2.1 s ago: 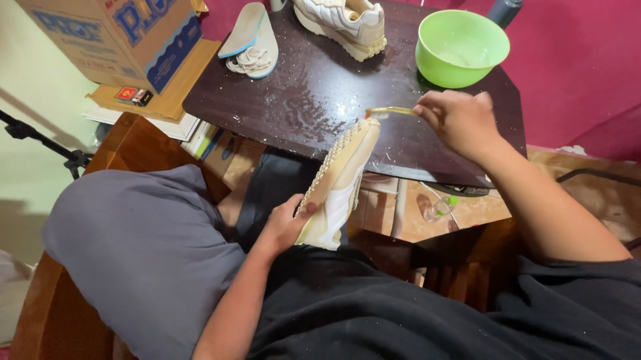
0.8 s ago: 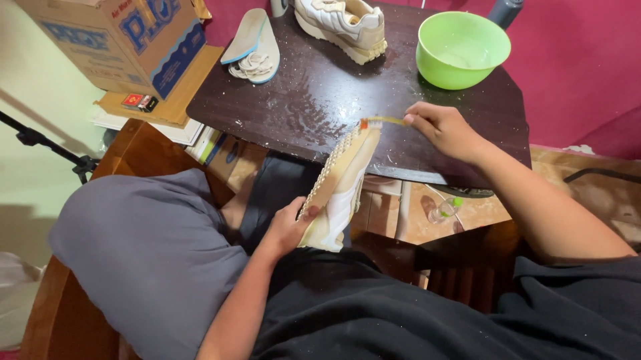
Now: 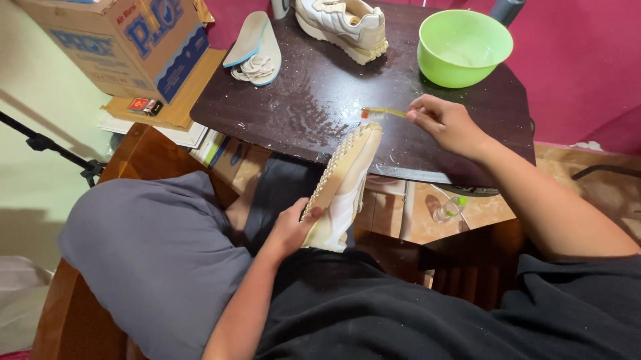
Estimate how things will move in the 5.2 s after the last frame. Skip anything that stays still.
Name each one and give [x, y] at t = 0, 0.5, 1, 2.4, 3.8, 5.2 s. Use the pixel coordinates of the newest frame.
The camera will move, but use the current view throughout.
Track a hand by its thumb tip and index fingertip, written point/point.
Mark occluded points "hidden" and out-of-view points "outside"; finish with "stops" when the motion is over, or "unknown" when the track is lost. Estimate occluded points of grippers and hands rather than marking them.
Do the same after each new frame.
white and cream sneaker: [340, 188] [352, 195] [326, 173] [330, 174] [338, 173] [340, 171]
yellow toothbrush: [398, 113] [444, 97] [393, 136] [395, 123] [407, 108] [388, 155]
left hand: [325, 207]/[317, 204] [337, 224]/[304, 188] [316, 201]/[285, 179] [324, 210]/[290, 177] [328, 215]/[295, 179] [332, 215]/[297, 180]
right hand: [412, 117]/[409, 113] [467, 91]/[461, 94] [411, 131]/[415, 126] [403, 119]/[404, 123] [424, 108]/[422, 103] [410, 153]/[403, 150]

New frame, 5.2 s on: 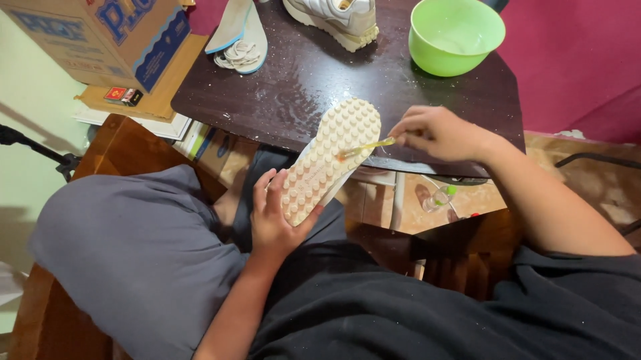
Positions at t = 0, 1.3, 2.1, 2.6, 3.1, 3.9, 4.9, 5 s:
yellow toothbrush: [378, 144] [357, 150] [347, 174] [338, 189] [359, 132] [370, 123] [341, 187] [359, 156]
left hand: [321, 207]/[285, 172] [323, 212]/[283, 171] [322, 208]/[270, 172] [324, 209]/[281, 174] [325, 208]/[272, 173] stops
right hand: [400, 142]/[393, 139] [382, 159]/[369, 151] [365, 177]/[347, 175] [365, 185]/[342, 185] [381, 146]/[370, 133] [398, 142]/[380, 126] [374, 181]/[356, 186] [384, 158]/[371, 158]

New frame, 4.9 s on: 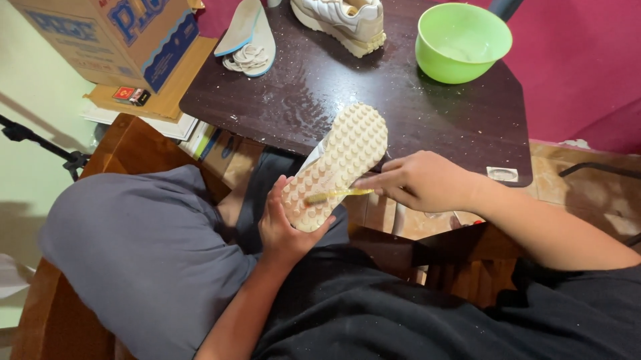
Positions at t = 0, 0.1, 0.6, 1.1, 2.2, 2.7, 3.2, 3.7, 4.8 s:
white and cream sneaker: [335, 168] [336, 168] [335, 167] [336, 168] [328, 160] [327, 161] [328, 162] [322, 153] [316, 155]
yellow toothbrush: [349, 192] [367, 161] [367, 155] [368, 210] [367, 183] [366, 183] [378, 158] [383, 148] [334, 200]
left hand: [333, 217]/[281, 177] [333, 215]/[282, 177] [333, 215]/[283, 177] [335, 215]/[283, 177] [327, 210]/[285, 176] [322, 210]/[289, 176] [322, 209]/[292, 174] [328, 206]/[291, 167] [319, 206]/[288, 174]
right hand: [381, 187]/[364, 191] [392, 164]/[379, 164] [393, 160]/[377, 151] [403, 221]/[375, 208] [404, 194]/[370, 180] [393, 190]/[369, 179] [403, 179]/[387, 163] [409, 171]/[396, 155] [376, 198]/[351, 201]

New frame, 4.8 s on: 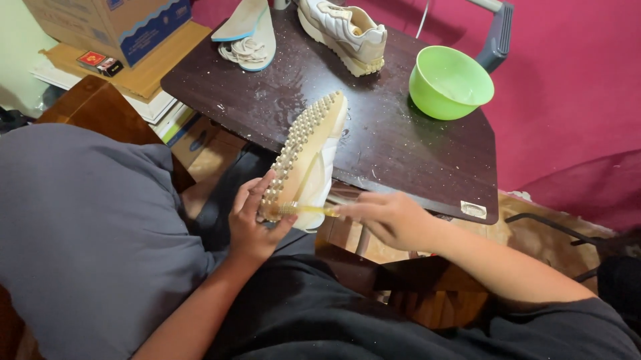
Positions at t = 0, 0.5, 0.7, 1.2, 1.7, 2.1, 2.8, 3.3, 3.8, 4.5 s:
yellow toothbrush: [317, 210] [358, 147] [339, 186] [365, 159] [344, 181] [359, 178] [330, 236] [358, 173] [361, 153] [353, 172]
right hand: [360, 215]/[335, 213] [390, 171]/[369, 156] [381, 196]/[352, 188] [404, 175]/[385, 173] [391, 192]/[364, 187] [372, 197]/[359, 177] [347, 231]/[326, 200] [382, 188]/[369, 174] [383, 174]/[372, 156] [378, 187]/[368, 185]

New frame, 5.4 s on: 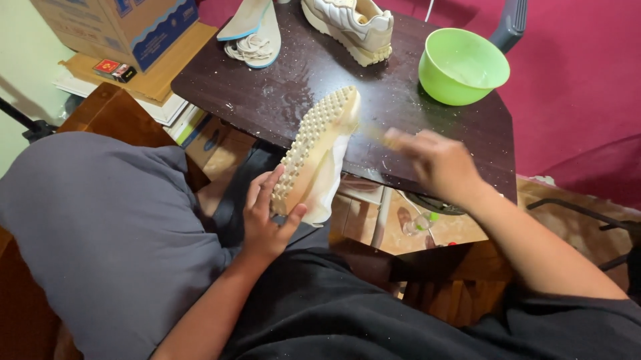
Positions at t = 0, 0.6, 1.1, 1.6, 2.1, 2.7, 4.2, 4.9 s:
white and cream sneaker: [317, 155] [324, 159] [328, 160] [328, 161] [328, 161] [331, 161] [335, 167] [314, 153]
yellow toothbrush: [375, 133] [366, 173] [367, 181] [407, 126] [370, 187] [413, 122] [360, 183] [362, 188]
left hand: [306, 208]/[281, 168] [315, 215]/[291, 173] [320, 219]/[298, 176] [319, 220]/[298, 176] [318, 218]/[297, 174] [320, 218]/[302, 179] [331, 227]/[307, 183] [310, 207]/[308, 178]
right hand: [413, 156]/[398, 151] [407, 181]/[383, 176] [409, 190]/[380, 181] [435, 146]/[422, 133] [402, 186]/[380, 184] [442, 142]/[427, 130] [393, 186]/[369, 183] [400, 187]/[378, 187]

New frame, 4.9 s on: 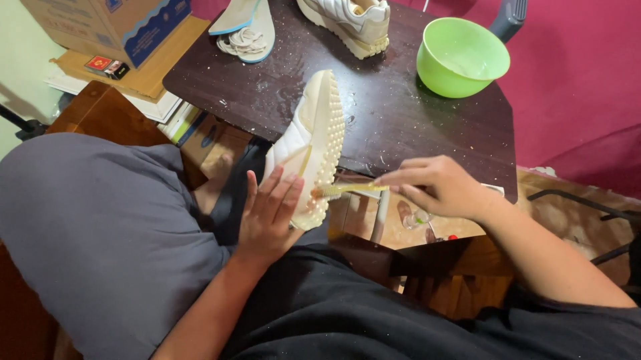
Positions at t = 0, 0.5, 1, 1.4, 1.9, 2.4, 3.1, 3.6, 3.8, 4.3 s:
white and cream sneaker: [309, 152] [308, 153] [308, 152] [308, 153] [308, 152] [308, 150] [311, 157] [313, 161] [322, 158] [332, 151]
yellow toothbrush: [359, 187] [358, 157] [342, 199] [355, 169] [354, 175] [358, 160] [354, 184] [374, 179] [357, 206] [426, 165]
left hand: [306, 208]/[302, 179] [309, 209]/[303, 181] [305, 210]/[304, 183] [306, 210]/[307, 184] [303, 208]/[310, 183] [306, 207]/[324, 198] [315, 216]/[279, 183] [317, 220]/[296, 182] [337, 214]/[329, 177] [345, 206]/[349, 163]
right hand: [398, 186]/[375, 185] [395, 168]/[380, 167] [381, 199]/[366, 203] [386, 169]/[372, 172] [382, 179]/[367, 177] [387, 166]/[374, 161] [379, 188]/[368, 187] [411, 179]/[387, 177] [388, 202]/[365, 195] [471, 154]/[450, 151]

